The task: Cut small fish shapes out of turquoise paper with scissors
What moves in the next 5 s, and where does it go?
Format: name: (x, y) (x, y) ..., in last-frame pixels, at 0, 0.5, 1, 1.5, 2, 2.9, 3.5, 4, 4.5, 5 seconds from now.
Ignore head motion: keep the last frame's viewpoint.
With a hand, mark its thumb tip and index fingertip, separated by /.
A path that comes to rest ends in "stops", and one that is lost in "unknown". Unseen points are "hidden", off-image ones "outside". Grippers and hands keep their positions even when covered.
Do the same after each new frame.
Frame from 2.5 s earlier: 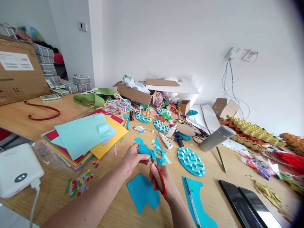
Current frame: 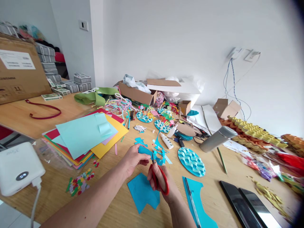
small turquoise paper piece: (145, 151) (145, 151) (145, 152) (146, 160) (146, 162) stops
left hand: (152, 157)/(147, 151) (152, 156)/(146, 151) (151, 154)/(147, 149) (152, 157)/(150, 153) (153, 156)/(150, 157) stops

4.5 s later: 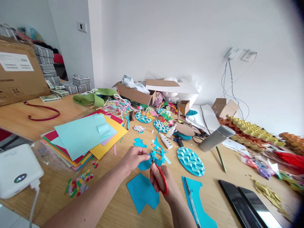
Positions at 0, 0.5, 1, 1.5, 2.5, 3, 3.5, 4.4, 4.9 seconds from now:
red-handled scissors: (159, 174) (159, 173) (158, 173) (159, 173) (172, 165) (164, 169) (164, 169) (156, 170) (157, 171)
small turquoise paper piece: (145, 164) (145, 165) (145, 165) (145, 165) (143, 159) (147, 173) (150, 154) (147, 147) (148, 148)
left hand: (152, 156)/(150, 158) (152, 158)/(149, 159) (151, 158)/(149, 160) (152, 158)/(149, 159) (149, 152)/(146, 151) (152, 171)/(154, 159) (151, 156)/(147, 149) (149, 152)/(149, 146) (149, 154)/(150, 148)
right hand: (151, 161)/(152, 183) (151, 164)/(150, 183) (151, 163)/(150, 183) (151, 163)/(150, 184) (168, 153)/(163, 165) (151, 161)/(154, 168) (151, 160)/(154, 170) (150, 161)/(147, 180) (149, 161)/(145, 180)

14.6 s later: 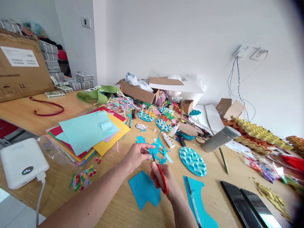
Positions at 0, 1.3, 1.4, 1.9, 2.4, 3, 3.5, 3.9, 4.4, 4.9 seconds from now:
left hand: (153, 157)/(156, 147) (153, 157)/(156, 148) (153, 157)/(156, 148) (154, 158)/(156, 148) (154, 158)/(156, 148) (154, 158)/(156, 148) (154, 158)/(157, 148) (154, 158)/(156, 148) (153, 158)/(156, 148) (151, 151)/(149, 140)
right hand: (149, 161)/(152, 180) (149, 162)/(152, 180) (149, 162)/(152, 180) (154, 161)/(151, 179) (152, 162)/(151, 180) (153, 161)/(151, 180) (153, 161)/(151, 180) (151, 161)/(152, 181) (151, 162)/(152, 181) (156, 159)/(152, 179)

